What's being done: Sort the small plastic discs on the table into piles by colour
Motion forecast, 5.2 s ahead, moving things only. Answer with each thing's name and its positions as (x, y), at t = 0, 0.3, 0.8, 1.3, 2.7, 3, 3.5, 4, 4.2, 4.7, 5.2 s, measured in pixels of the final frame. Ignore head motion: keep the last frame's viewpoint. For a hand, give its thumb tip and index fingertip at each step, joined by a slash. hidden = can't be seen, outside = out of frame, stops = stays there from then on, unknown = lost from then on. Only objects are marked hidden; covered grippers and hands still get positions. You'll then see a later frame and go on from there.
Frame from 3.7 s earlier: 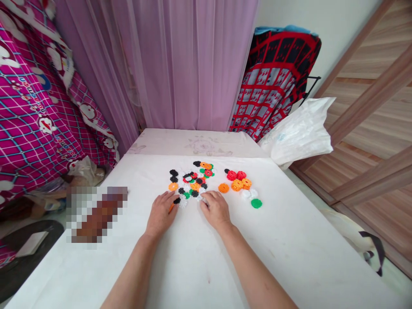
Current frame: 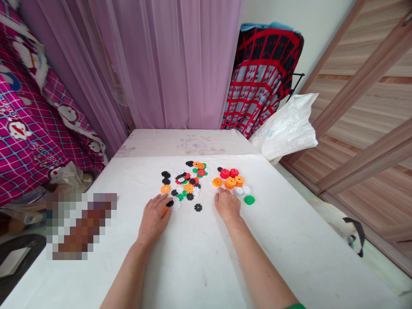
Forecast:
white plastic disc: hidden hidden (197, 192) (197, 192) (200, 192) (224, 192) (222, 193) (223, 194) (223, 194) hidden hidden
white plastic disc: hidden hidden hidden hidden hidden (195, 195) (195, 195) (195, 195) (195, 196) (221, 195) (223, 193)
right hand: (219, 193)/(218, 191) (218, 192)/(218, 190) (223, 206)/(221, 202) (229, 203)/(228, 197) (201, 194)/(202, 187) (224, 195)/(226, 189) (222, 194)/(224, 189) (205, 200)/(202, 197) (197, 198)/(196, 192) (218, 195)/(220, 191) (224, 194)/(226, 191)

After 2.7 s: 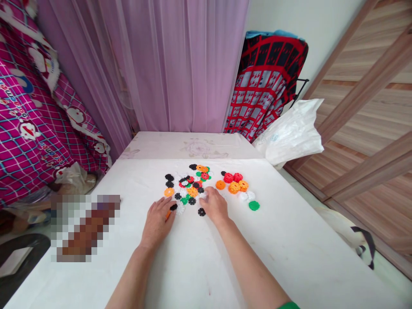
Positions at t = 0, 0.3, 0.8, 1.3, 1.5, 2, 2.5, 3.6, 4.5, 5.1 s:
white plastic disc: (203, 196) (228, 196) (226, 197) (227, 198) (227, 198) hidden hidden hidden hidden hidden
white plastic disc: hidden (199, 199) (199, 199) (199, 199) (199, 199) (225, 199) stops
black plastic disc: (192, 201) (192, 201) (192, 201) (192, 201) (192, 201) (192, 201) (192, 201) (192, 201) (207, 198) (207, 198)
right hand: (205, 198)/(206, 191) (228, 200)/(230, 194) (226, 198)/(228, 193) (208, 204)/(205, 201) (200, 202)/(200, 196) (221, 199)/(224, 195) (228, 198)/(230, 196) (190, 203)/(193, 200) (202, 217)/(201, 210) (205, 211)/(205, 202)

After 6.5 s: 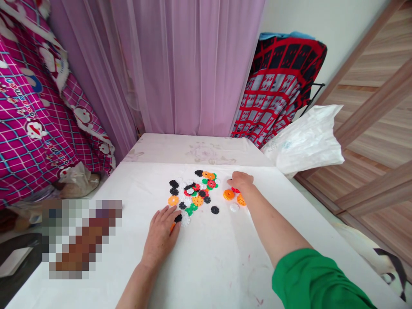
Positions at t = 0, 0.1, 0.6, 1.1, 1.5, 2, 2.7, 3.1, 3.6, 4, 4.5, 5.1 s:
black plastic disc: hidden hidden (226, 176) (215, 207) (215, 209) (215, 209) (215, 209) (215, 209) (215, 209) (215, 209) hidden hidden
black plastic disc: hidden hidden (226, 177) (215, 209) hidden hidden hidden hidden hidden hidden hidden hidden
black plastic disc: (178, 218) (178, 218) (178, 218) (178, 218) (178, 218) (178, 218) (181, 220) (192, 226) (202, 224) (209, 218) (215, 209) (215, 209)
left hand: (177, 223)/(181, 213) (177, 223)/(181, 213) (177, 222)/(181, 213) (177, 221)/(182, 212) (178, 222)/(181, 212) (177, 221)/(177, 214) (178, 222)/(180, 214) (188, 229)/(189, 220) (166, 211)/(165, 202) (165, 213)/(166, 204) (165, 214)/(167, 205) (166, 232)/(164, 222)
right hand: (231, 181)/(234, 179) (232, 183)/(233, 180) (226, 180)/(226, 179) (218, 210)/(215, 205) (220, 212)/(218, 209) (206, 235)/(201, 238) (205, 230)/(200, 231) (216, 222)/(211, 222) (205, 231)/(204, 220) (210, 220)/(209, 215) (216, 211)/(215, 208) (222, 209)/(218, 207)

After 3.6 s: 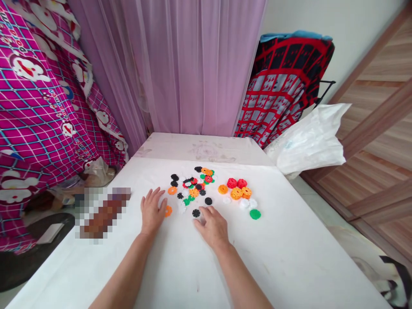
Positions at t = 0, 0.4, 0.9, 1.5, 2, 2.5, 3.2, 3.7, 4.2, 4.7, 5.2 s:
black plastic disc: (196, 213) (202, 209) (210, 201) stops
orange plastic disc: (167, 211) (167, 211) (167, 211) (167, 211) (184, 212) (183, 210) (206, 199) (224, 189) stops
left hand: (166, 199)/(166, 193) (165, 201)/(167, 195) (166, 202)/(168, 195) (166, 217)/(164, 209) (178, 211)/(181, 204) (168, 206)/(172, 200) (170, 207)/(174, 201) (170, 207)/(174, 202) stops
right hand: (198, 219)/(199, 210) (204, 210)/(204, 206) (210, 203)/(210, 201) (215, 201)/(213, 200) (193, 215)/(190, 208) (184, 216)/(185, 209) (207, 204)/(208, 197) (226, 191)/(227, 185) (233, 200)/(230, 200) (228, 206)/(232, 200) (226, 203)/(230, 202)

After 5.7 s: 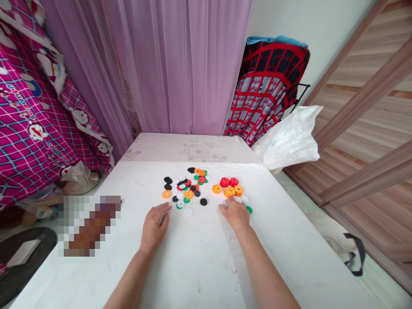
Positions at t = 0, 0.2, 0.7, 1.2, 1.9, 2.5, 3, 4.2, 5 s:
left hand: (167, 213)/(171, 208) (167, 212)/(171, 208) (167, 212)/(172, 208) (167, 212)/(172, 208) (168, 213)/(172, 209) (167, 213)/(172, 209) (167, 213)/(172, 209) (168, 212)/(173, 211) (183, 217)/(185, 203)
right hand: (223, 204)/(228, 202) (224, 192)/(223, 190) (220, 193)/(211, 191) (220, 193)/(215, 193) (225, 193)/(220, 188) (223, 192)/(218, 192) (221, 195)/(216, 192) (216, 219)/(210, 217) (215, 217)/(210, 216)

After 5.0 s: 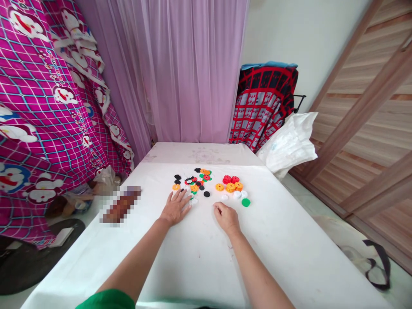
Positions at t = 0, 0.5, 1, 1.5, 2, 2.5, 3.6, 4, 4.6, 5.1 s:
green plastic disc: (187, 196) (187, 196) (187, 196) (192, 197) (191, 198) (203, 195) (242, 203) (247, 202) stops
left hand: (190, 207)/(191, 196) (185, 204)/(185, 193) (177, 202)/(183, 195) (178, 200)/(181, 194) (178, 200)/(180, 194) (178, 200)/(181, 194) (180, 201)/(183, 197) stops
right hand: (217, 209)/(213, 208) (207, 209)/(204, 201) (196, 200)/(192, 197) (192, 200)/(192, 197) (191, 200)/(193, 197) (203, 199)/(204, 196) (233, 198)/(234, 194) (206, 192)/(207, 189) (209, 197)/(209, 190) (211, 200)/(204, 191)

